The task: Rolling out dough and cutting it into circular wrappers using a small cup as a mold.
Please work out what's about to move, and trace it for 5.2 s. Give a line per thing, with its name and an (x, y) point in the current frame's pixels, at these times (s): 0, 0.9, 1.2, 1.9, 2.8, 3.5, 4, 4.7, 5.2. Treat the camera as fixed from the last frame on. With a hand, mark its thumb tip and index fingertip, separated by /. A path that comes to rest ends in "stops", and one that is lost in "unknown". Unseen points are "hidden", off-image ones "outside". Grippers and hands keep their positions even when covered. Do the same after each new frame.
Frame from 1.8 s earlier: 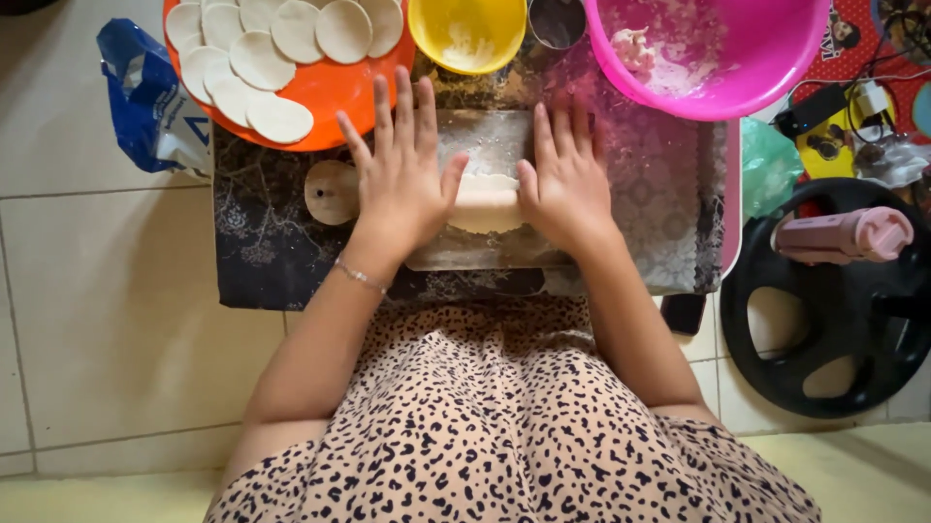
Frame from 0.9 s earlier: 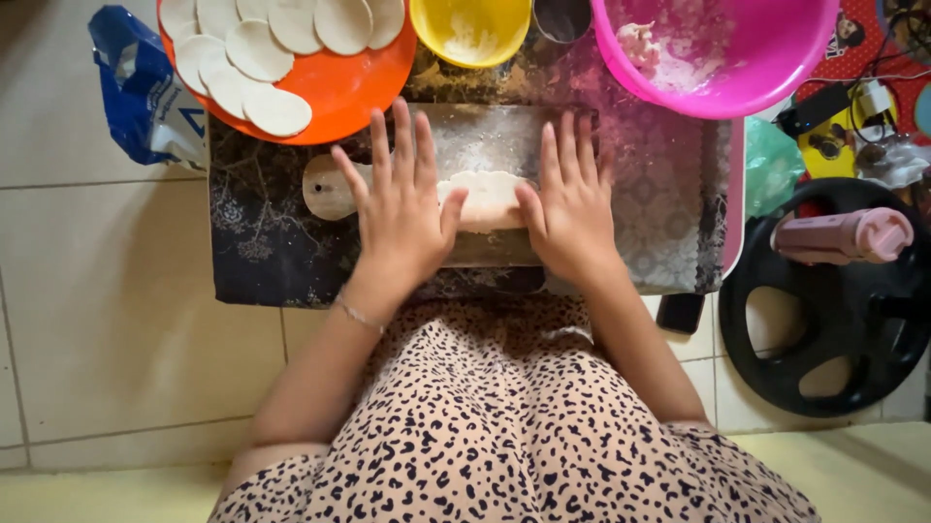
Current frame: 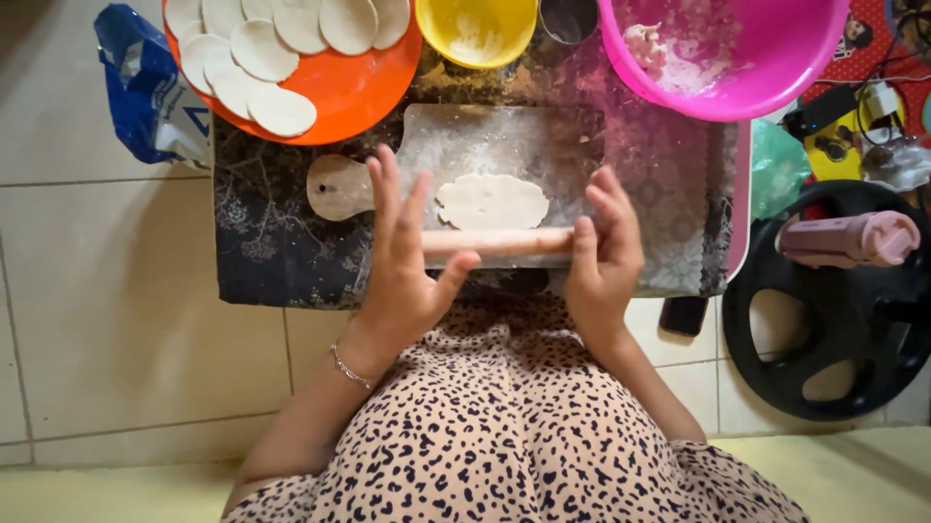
wooden rolling pin: (498, 243) (493, 179) (492, 180) (492, 166) (490, 164) (490, 197) (490, 215) (492, 215) (493, 194)
piece of white dough: (492, 202) (491, 205) (492, 204) (494, 200) (491, 200) (490, 202) (490, 191) (492, 192) (493, 224)
left hand: (478, 257)/(425, 171) (473, 101)/(411, 30) (482, 114)/(417, 40) (476, 85)/(417, 15) (471, 86)/(425, 15) (487, 171)/(445, 95) (483, 214)/(454, 141) (484, 204)/(452, 137) (485, 170)/(445, 94)
right hand: (582, 217)/(589, 183) (535, 114)/(581, 63) (520, 126)/(562, 63) (524, 96)/(560, 35) (514, 99)/(549, 34) (502, 173)/(533, 109) (503, 216)/(529, 149) (505, 212)/(529, 145) (497, 177)/(528, 109)

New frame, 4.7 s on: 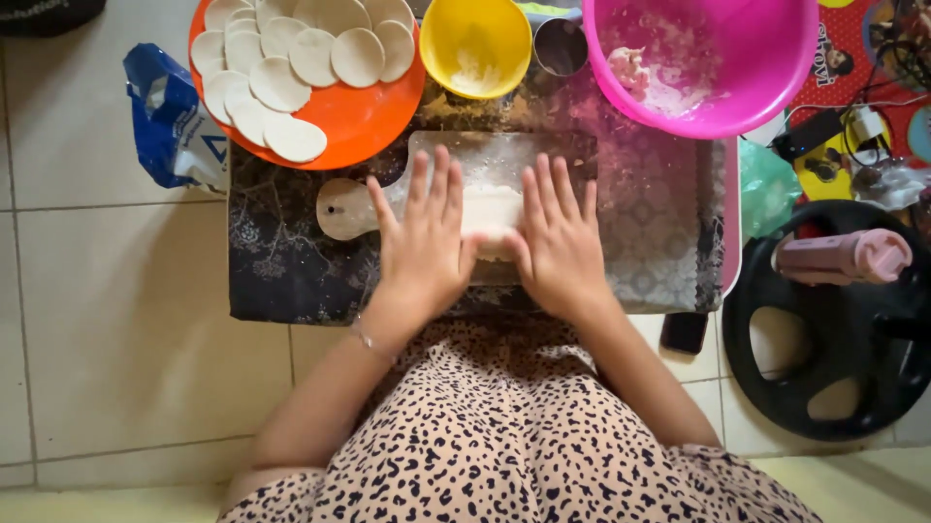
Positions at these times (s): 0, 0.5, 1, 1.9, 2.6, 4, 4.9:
wooden rolling pin: (492, 238) (494, 219) (498, 244) (617, 173) (636, 191) stops
small metal cup: (560, 46) (560, 46) (560, 46) (560, 46) (562, 66) (474, 230) (487, 227)
piece of white dough: (492, 216) (499, 251) (505, 231) (498, 227) (501, 225) (452, 233) (452, 233)
left hand: (484, 228)/(453, 165) (485, 196)/(447, 127) (494, 236)/(461, 167) (496, 248)/(467, 188) (537, 298)/(500, 209) (484, 266)/(455, 195) (493, 264)/(464, 196)
right hand: (505, 235)/(526, 172) (497, 202)/(525, 138) (499, 247)/(525, 182) (611, 210)/(642, 202) (543, 105)/(557, 103) (488, 256)/(498, 207) (542, 241)/(521, 189)

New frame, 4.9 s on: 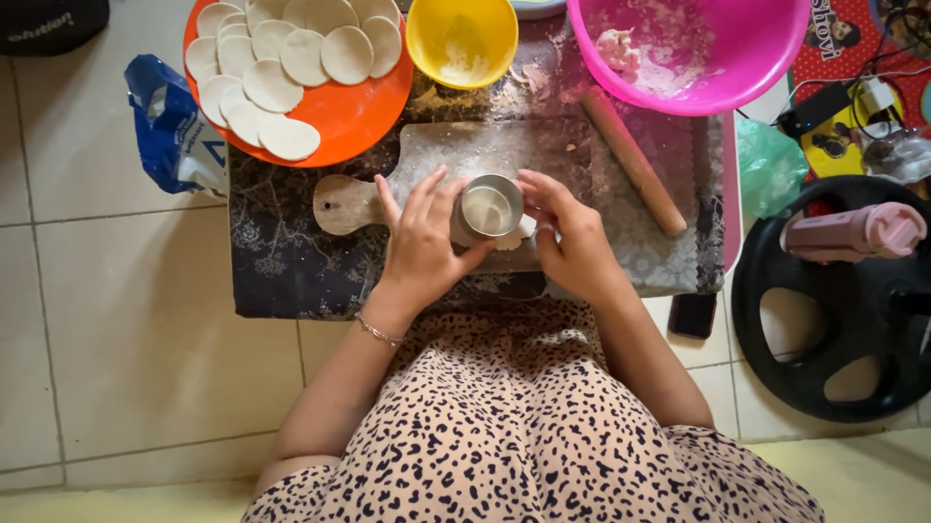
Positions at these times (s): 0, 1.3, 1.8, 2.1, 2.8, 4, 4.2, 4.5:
small metal cup: (490, 208) (482, 204) (479, 203) (479, 188) (576, 153) stops
piece of white dough: (502, 234) (502, 234) (502, 234) (502, 234) (503, 213) (519, 211) stops
round dough wrapper: hidden hidden hidden hidden (480, 209) (487, 210) (491, 209) (372, 115)
left hand: (499, 247)/(467, 180) (443, 228)/(428, 196) (434, 219)/(419, 192) (438, 218)/(418, 187) (456, 202)/(449, 167) (495, 235)/(477, 186) (482, 209)/(484, 177) (360, 109)/(359, 84)
right hand: (547, 221)/(523, 168) (457, 201)/(465, 199) (454, 195)/(463, 195) (456, 177)/(464, 173) (552, 158)/(556, 150) (537, 209)/(528, 202) (540, 211)/(530, 202) (542, 219)/(537, 199)

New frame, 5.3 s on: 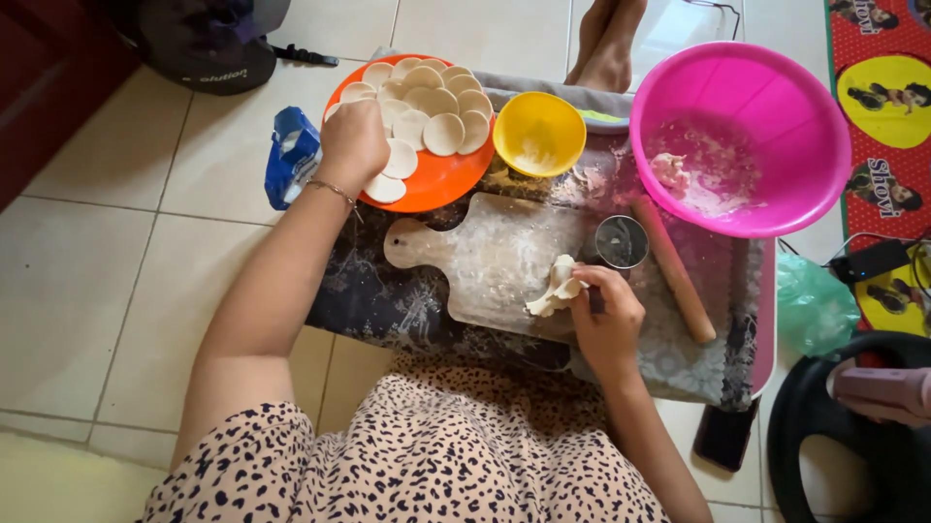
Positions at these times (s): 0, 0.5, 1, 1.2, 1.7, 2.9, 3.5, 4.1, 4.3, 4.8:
small metal cup: (621, 243) (621, 243) (617, 173) stops
piece of white dough: (557, 286) (559, 290) (569, 298) (567, 292) (566, 292) (572, 289) (536, 276) (477, 238) (536, 243) (587, 232)
left hand: (370, 132)/(371, 128) (374, 138)/(370, 129) (557, 320)/(578, 273) (558, 315)/(575, 279) (561, 327)/(578, 263) (556, 296)/(568, 286) (528, 284)/(543, 269) (474, 246)/(486, 237) (532, 250)/(544, 234) (595, 245)/(595, 212)
right hand: (578, 289)/(572, 276) (605, 280)/(640, 242) (605, 202)/(614, 202) (608, 221)/(621, 203) (567, 349)/(621, 285) (665, 331)/(680, 307) (641, 316)/(645, 305) (639, 314)/(653, 302) (633, 278)/(644, 262) (601, 183)/(582, 205)

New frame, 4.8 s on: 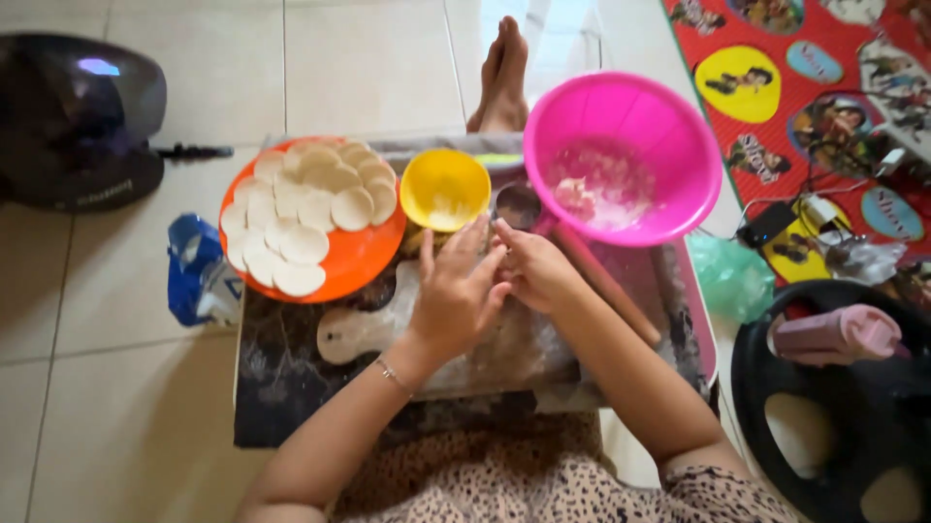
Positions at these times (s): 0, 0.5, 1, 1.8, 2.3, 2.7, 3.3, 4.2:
piece of white dough: (503, 266) (493, 277) hidden hidden (491, 266) (472, 250) (462, 245) (463, 247)
crumbly dough lump: (575, 196) (575, 196) (575, 196) (575, 196) (575, 196) (575, 196) (586, 170) (568, 187)
left hand: (508, 280)/(502, 248) (464, 281)/(471, 238) (428, 263)/(442, 223) (428, 264)/(444, 224) (493, 277)/(494, 249) (472, 264)/(472, 244) (462, 258)/(461, 239) (463, 261)/(463, 243)
right hand: (505, 217)/(496, 240) (484, 245)/(481, 267) (524, 203)/(507, 268) (511, 209)/(513, 270) (518, 231)/(485, 225) (581, 174)/(572, 163) (586, 174)/(584, 163) (566, 184)/(570, 191)

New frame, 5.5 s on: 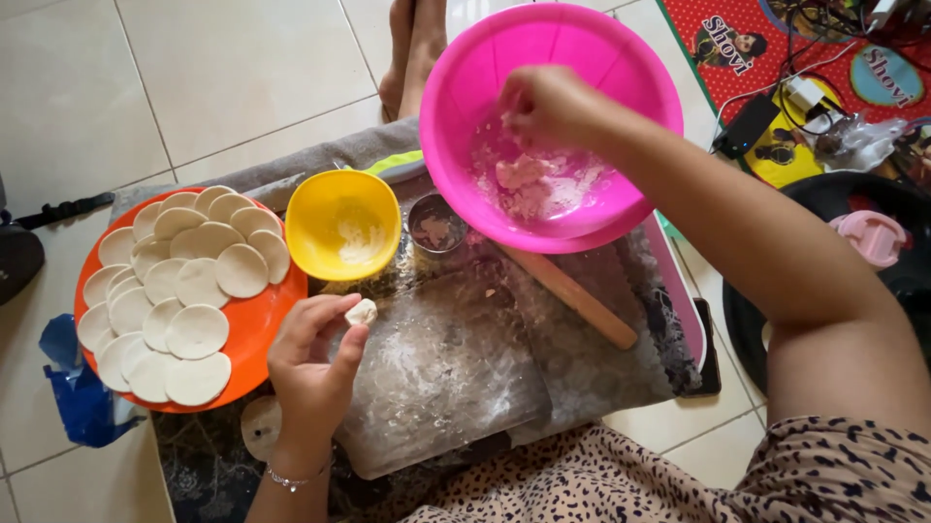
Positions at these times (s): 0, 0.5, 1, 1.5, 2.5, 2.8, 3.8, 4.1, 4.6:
piece of white dough: (361, 312) (375, 316) (397, 311) hidden hidden hidden (359, 346) hidden hidden
small bit of dough: (514, 122) (413, 290) (403, 307) hidden hidden hidden (359, 346) hidden hidden
left hand: (366, 331)/(355, 303) (387, 332)/(354, 302) (407, 325)/(374, 314) (394, 404)/(365, 328) (334, 286)/(384, 302) (278, 307)/(328, 366) (272, 319)/(370, 280) (339, 322)/(416, 318) (343, 382)/(368, 359)
right hand: (526, 123)/(503, 117) (436, 277)/(411, 261) (395, 272)/(383, 274) (429, 231)/(441, 313) (352, 378)/(335, 347) (349, 395)/(337, 342) (357, 394)/(327, 349) (414, 309)/(387, 298) (465, 267)/(479, 322)

